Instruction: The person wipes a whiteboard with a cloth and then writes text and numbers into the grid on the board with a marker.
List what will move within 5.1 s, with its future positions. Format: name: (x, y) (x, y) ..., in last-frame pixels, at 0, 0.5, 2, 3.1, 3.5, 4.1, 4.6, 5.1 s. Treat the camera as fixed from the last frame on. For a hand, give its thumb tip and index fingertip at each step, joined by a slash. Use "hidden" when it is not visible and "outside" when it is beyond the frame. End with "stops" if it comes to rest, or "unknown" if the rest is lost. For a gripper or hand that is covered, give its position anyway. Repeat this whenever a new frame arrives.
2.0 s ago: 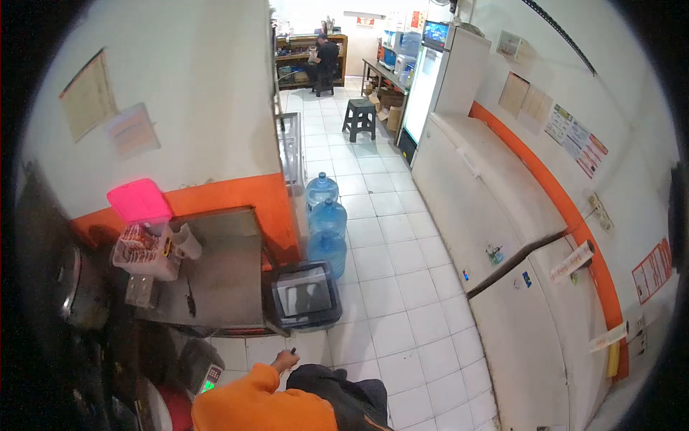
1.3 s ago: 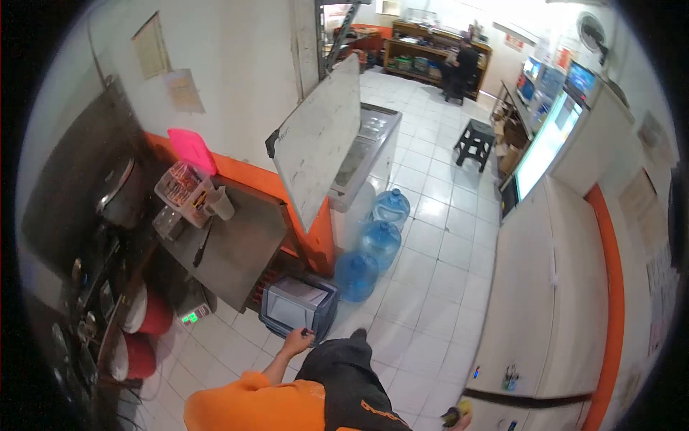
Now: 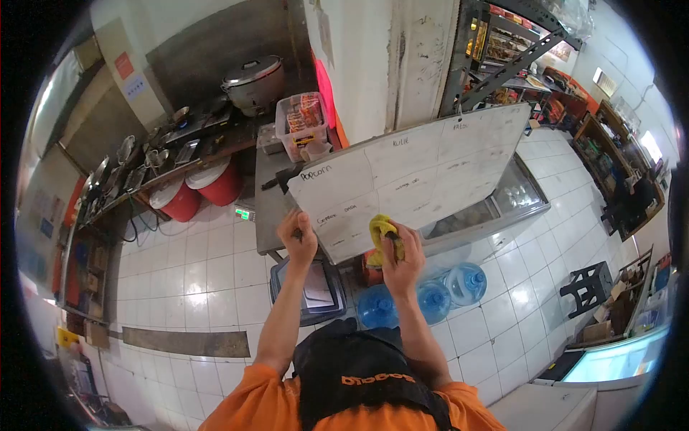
yellow cloth: (384, 235) (357, 220) (347, 237) (418, 201) (403, 201) (457, 199) (467, 185) (446, 192)
whiteboard marker: (297, 233) (299, 226) (293, 233) (289, 223) (289, 216) (286, 218) (282, 216) (281, 221)
left hand: (303, 212)/(302, 229) (300, 203)/(300, 222) (299, 209)/(303, 227) (294, 196)/(296, 216) (294, 191)/(294, 211) (289, 192)/(291, 213) (284, 192)/(288, 215) (282, 192)/(287, 215)
right hand: (387, 237)/(394, 222) (359, 228)/(364, 218) (351, 245)/(356, 232) (421, 203)/(427, 195) (405, 207)/(412, 196) (461, 204)/(467, 193) (471, 190)/(477, 179) (453, 198)/(457, 188)

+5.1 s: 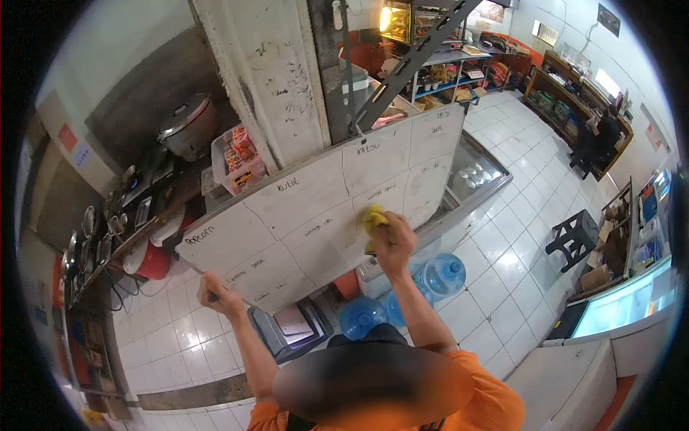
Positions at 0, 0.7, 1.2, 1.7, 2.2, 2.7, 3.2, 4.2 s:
yellow cloth: (372, 221) (434, 190) (433, 193) (439, 191) (432, 193) (428, 192) (467, 233) (417, 238)
whiteboard marker: (212, 297) (207, 289) (202, 286) (202, 286) (204, 286) (208, 288) (204, 291) (201, 289)
whiteboard with grid: (334, 213) (343, 206) (341, 203) (339, 203) (341, 202) (346, 201) (342, 206) (339, 203)
left hand: (202, 272)/(218, 288) (200, 266)/(218, 271) (195, 265)/(214, 259) (192, 263)/(207, 255) (192, 265)/(210, 259) (196, 267)/(218, 266) (196, 267)/(210, 262) (191, 267)/(204, 257)
right hand: (383, 224)/(385, 213) (441, 190)/(446, 180) (439, 197)/(444, 188) (445, 192)/(448, 183) (436, 197)/(442, 184) (428, 199)/(432, 185) (473, 231)/(478, 223) (423, 243)/(426, 232)

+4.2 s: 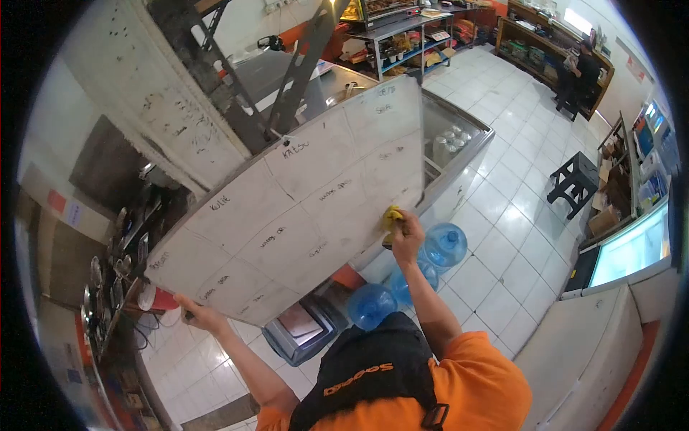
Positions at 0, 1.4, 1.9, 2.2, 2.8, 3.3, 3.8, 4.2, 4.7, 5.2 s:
yellow cloth: (391, 221) (296, 288) (281, 304) (273, 311) (253, 334) (199, 287) (263, 230) (286, 213) (302, 181) (302, 183)
whiteboard marker: (188, 316) (194, 320) (196, 320) (198, 324) (203, 328) (210, 330) (208, 328) (203, 324) stops
whiteboard with grid: (299, 204) (291, 218) (289, 231) (287, 230) (288, 229) (287, 227) (284, 228) (286, 223) (290, 216) (289, 214)
left hand: (173, 298)/(186, 285) (178, 298)/(203, 304) (182, 299)/(202, 315) (184, 302)/(204, 319) (188, 305)/(206, 321) (195, 310)/(211, 318) (193, 309)/(211, 319) (188, 306)/(206, 315) stops
right hand: (398, 225)/(399, 213) (306, 294)/(300, 283) (294, 308)/(289, 298) (287, 313)/(280, 304) (272, 333)/(265, 323) (213, 284)/(198, 271) (271, 228)/(263, 209) (296, 213)/(288, 193) (312, 179)/(310, 161) (312, 186)/(310, 170)

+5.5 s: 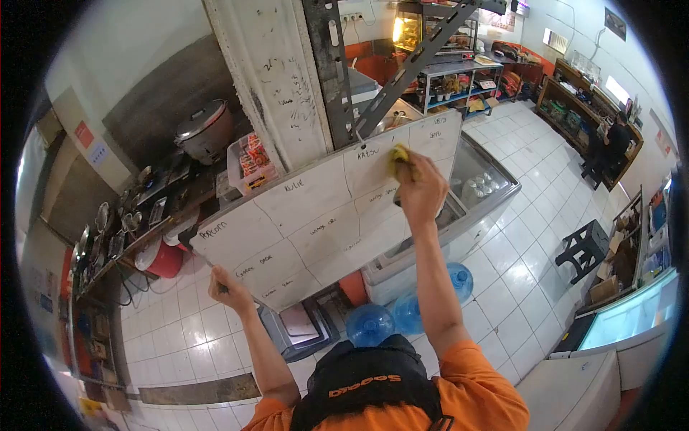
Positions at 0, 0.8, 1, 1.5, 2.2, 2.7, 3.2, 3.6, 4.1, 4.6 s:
yellow cloth: (399, 164) (456, 158) (430, 165) (454, 251) (362, 315) (274, 344) (242, 285) (253, 258) hidden hidden
whiteboard marker: (222, 289) (220, 283) (218, 282) (221, 293) (251, 336) hidden hidden hidden hidden (454, 287)
left hand: (213, 268)/(227, 283) (212, 263)/(229, 276) (211, 262)/(230, 273) (213, 271)/(228, 280) (256, 318)/(266, 321) (293, 350)/(290, 346) (256, 293)/(253, 290) (276, 316)/(287, 317) (355, 316)/(351, 294) (425, 305)/(427, 305)
right hand: (402, 164)/(406, 151) (464, 158)/(468, 148) (436, 165)/(440, 150) (467, 239)/(459, 236) (365, 307)/(360, 297) (316, 330)/(311, 320) (336, 338)/(335, 332) (344, 348)/(346, 343) (356, 329)/(356, 325) (443, 282)/(433, 287)

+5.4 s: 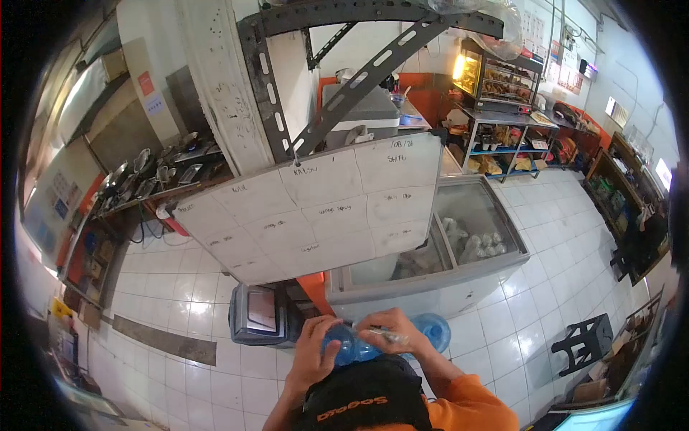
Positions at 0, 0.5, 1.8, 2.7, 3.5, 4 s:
whiteboard marker: (384, 335) (422, 335) (490, 246) (429, 197) (436, 197) (437, 225)
whiteboard with grid: (312, 211) (312, 211) (311, 234) (311, 243) stops
black marker cap: (360, 350) (340, 363) hidden hidden hidden hidden
left hand: (343, 339)/(339, 330) (345, 349)/(345, 364) (339, 326)/(346, 302) (330, 314)/(338, 306) (328, 317)/(338, 306) (333, 320)/(343, 307)
right hand: (364, 335)/(357, 329) (400, 340)/(384, 334) (489, 233)/(488, 211) (403, 176)/(410, 175) (405, 176)/(415, 177) (407, 200)/(417, 204)

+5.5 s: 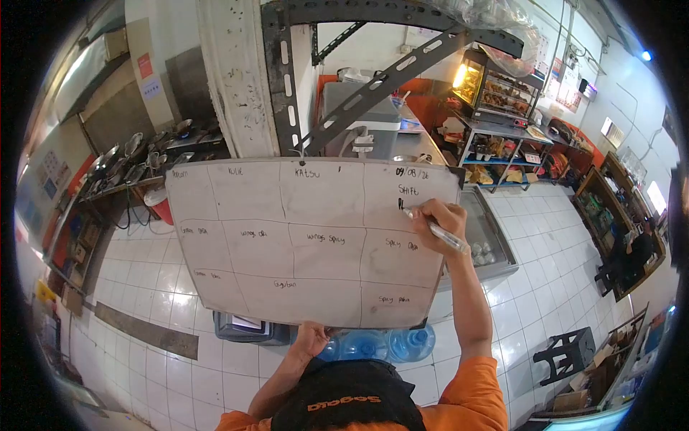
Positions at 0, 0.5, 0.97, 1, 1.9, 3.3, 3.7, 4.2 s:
whiteboard marker: (440, 232) (441, 232) (444, 233) (444, 233) (466, 238) (415, 296) (412, 301) (419, 284)
left hand: (322, 318)/(329, 307) (323, 321)/(329, 306) (322, 322)/(328, 307) (322, 322)/(328, 307) (323, 326)/(329, 308) (324, 334)/(331, 317) stops
right hand: (416, 209)/(427, 216) (418, 209)/(425, 216) (421, 207)/(429, 215) (421, 206)/(429, 215) (455, 209)/(453, 210) (395, 279)/(401, 272) (394, 284)/(398, 281) (399, 266)/(407, 264)

